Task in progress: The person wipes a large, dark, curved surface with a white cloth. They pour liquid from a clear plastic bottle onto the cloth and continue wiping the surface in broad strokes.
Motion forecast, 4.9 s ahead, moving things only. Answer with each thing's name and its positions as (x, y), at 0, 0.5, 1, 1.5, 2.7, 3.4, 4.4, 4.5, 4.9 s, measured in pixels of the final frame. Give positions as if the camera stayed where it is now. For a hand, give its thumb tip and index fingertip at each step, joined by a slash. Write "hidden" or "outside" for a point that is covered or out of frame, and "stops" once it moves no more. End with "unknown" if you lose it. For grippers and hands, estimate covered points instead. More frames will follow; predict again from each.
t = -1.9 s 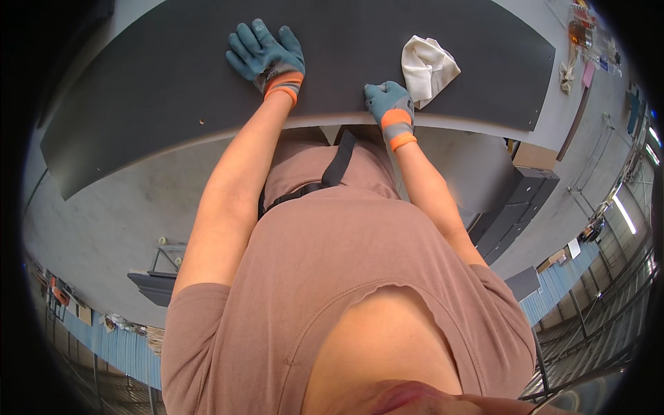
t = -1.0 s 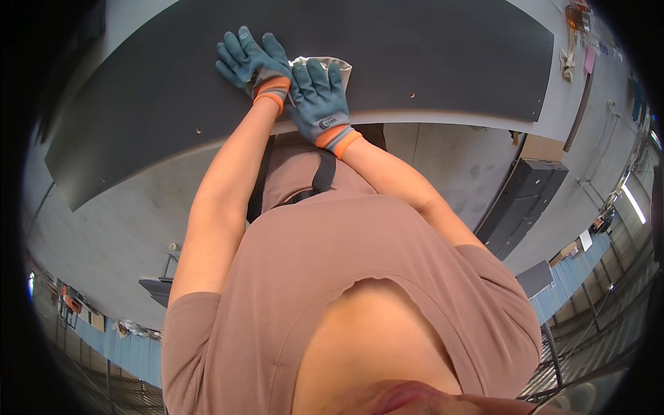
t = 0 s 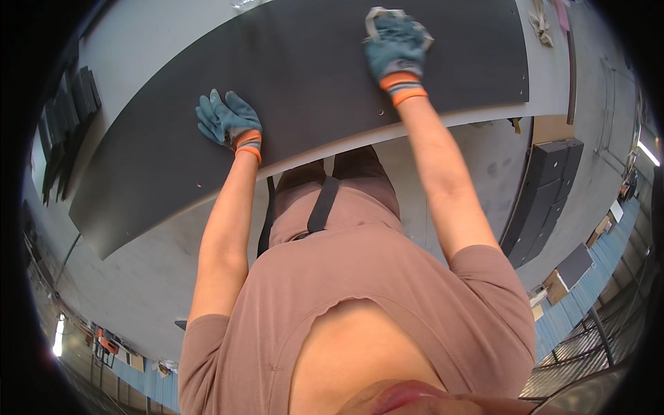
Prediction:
white cloth: (398, 29) (426, 39) (426, 39) (426, 39) (375, 45) (497, 71) (350, 15) (274, 28) (115, 156)
right hand: (362, 40)/(370, 21) (358, 35)/(374, 34) (361, 37)/(373, 34) (357, 30)/(371, 28) (344, 61)/(337, 39) (498, 63)/(505, 58) (321, 12)/outside (244, 35)/(251, 16) (119, 177)/(109, 166)

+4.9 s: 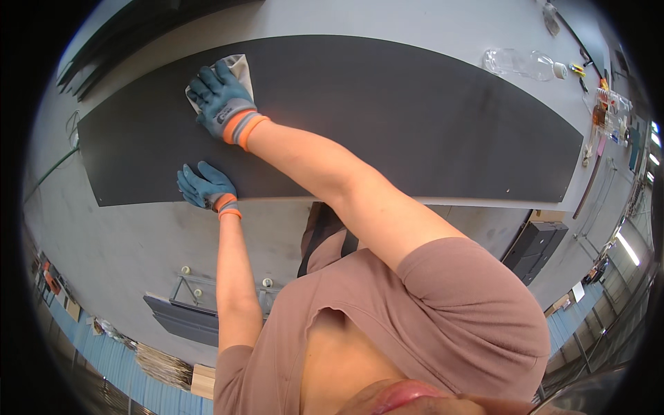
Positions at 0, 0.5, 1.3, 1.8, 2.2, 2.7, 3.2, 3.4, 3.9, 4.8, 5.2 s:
white cloth: (226, 81) (475, 111) (504, 147) (305, 172) (502, 175) (395, 167) (510, 175) (507, 182) (444, 163) (346, 103) (335, 55)
left hand: (202, 161)/(186, 164) (207, 161)/(188, 166) (199, 158)/(182, 162) (192, 153)/(178, 158) (190, 149)/(177, 155) (186, 148)/(174, 155) (188, 151)/(176, 158) (188, 150)/(177, 157) (183, 157)/(171, 163) (205, 155)/(185, 161) (149, 178)/(135, 182)
right hand: (207, 112)/(198, 88) (458, 89)/(477, 83) (499, 136)/(506, 132) (292, 181)/(287, 169) (505, 170)/(510, 165) (361, 174)/(368, 151) (514, 167)/(523, 166) (505, 164)/(518, 168) (424, 161)/(435, 148) (321, 113)/(316, 95) (305, 46)/(325, 36)

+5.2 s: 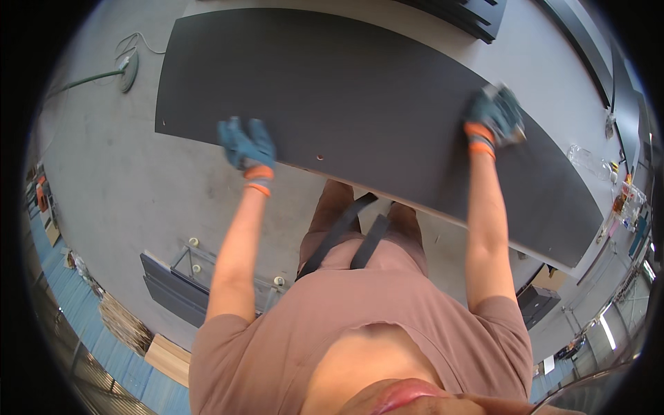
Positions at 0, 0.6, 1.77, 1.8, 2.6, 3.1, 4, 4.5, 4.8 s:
white cloth: (500, 112) (461, 88) (178, 70) (182, 60) (184, 86) (191, 111) (191, 82) (395, 119) (260, 63)
left hand: (258, 120)/(237, 115) (208, 104)/(188, 103) (236, 113)/(218, 102) (234, 113)/(216, 101) (183, 145)/(180, 143) (183, 164)/(189, 159) (195, 173)/(199, 158) (208, 169)/(203, 156) (174, 138)/(168, 131)
right hand: (484, 92)/(496, 92) (434, 74)/(459, 62) (167, 103)/(160, 92) (171, 87)/(165, 74) (173, 115)/(166, 96) (189, 142)/(173, 129) (171, 113)/(170, 89) (372, 99)/(397, 89) (226, 75)/(239, 51)

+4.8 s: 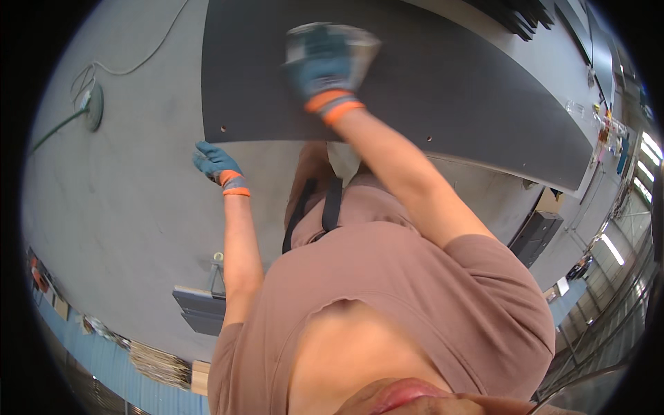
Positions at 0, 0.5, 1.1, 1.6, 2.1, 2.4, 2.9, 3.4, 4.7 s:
white cloth: (337, 52) (351, 9) (510, 119) (272, 108) (508, 145) (501, 131) (532, 152) (481, 108) (568, 139)
left hand: (205, 157)/(193, 151) (182, 132)/(194, 135) (180, 130)/(193, 131) (175, 125)/(190, 131) (198, 101)/(188, 120) (394, 76)/(381, 57) (437, 67)/(420, 49) (436, 68)/(421, 50) (539, 123)/(539, 109)
right hand: (291, 67)/(304, 39) (305, 17)/outside (501, 101)/(506, 105) (255, 132)/(244, 114) (500, 135)/(507, 130) (490, 120)/(498, 118) (523, 140)/(529, 139) (460, 109)/(463, 94) (561, 130)/(566, 122)

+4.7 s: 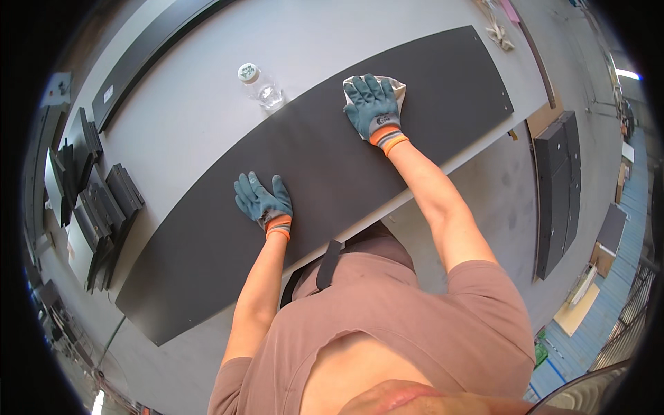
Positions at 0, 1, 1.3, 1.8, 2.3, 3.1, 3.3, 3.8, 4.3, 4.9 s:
white cloth: (380, 96) (310, 34) stops
large dark panel: (296, 182) (296, 182) (296, 186) (308, 200) (311, 202) (287, 222) (284, 222) (282, 233) (277, 285) (299, 318)
left hand: (276, 178)/(250, 172) (274, 181)/(249, 179) (251, 198)/(225, 214) (242, 291)/(247, 279) (244, 296)/(250, 291) (242, 290)/(253, 284) (242, 290)/(251, 281) (234, 308)/(247, 297) (240, 315)/(213, 330) (228, 327)/(227, 337)
right hand: (346, 108)/(345, 85) (309, 87)/(308, 78) (306, 92)/(311, 85) (331, 105)/(336, 98) (273, 214)/(251, 202) (265, 159)/(259, 145) (273, 204)/(255, 191) (315, 266)/(290, 265) (310, 270)/(276, 265) (346, 281)/(301, 280)

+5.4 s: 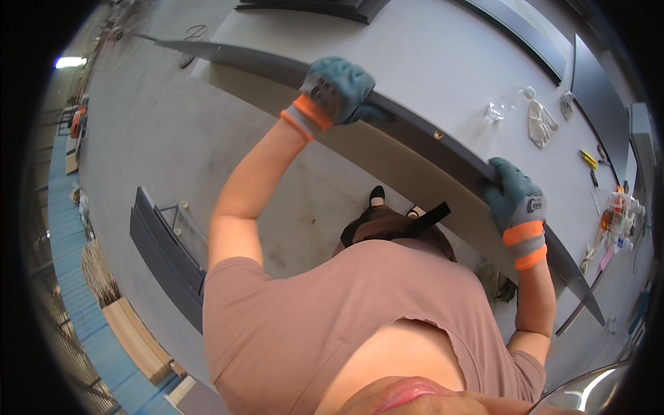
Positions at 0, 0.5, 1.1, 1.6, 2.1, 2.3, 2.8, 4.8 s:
large dark panel: (441, 145) (441, 110) (432, 112) (438, 127) (433, 135) (430, 139) (442, 147) (441, 152)
left hand: (385, 122)/(354, 91) (427, 53)/(399, 34) (428, 60)/(408, 51) (425, 69)/(400, 64) (427, 83)/(402, 79) (424, 87)/(399, 83) (421, 77)/(404, 70) (366, 84)/(355, 73)
right hand: (491, 184)/(492, 161) (504, 108)/(528, 122) (495, 106)/(510, 120) (481, 109)/(493, 122) (471, 113)/(481, 129) (468, 115)/(477, 131) (471, 120)/(476, 128) (324, 183)/(319, 178)

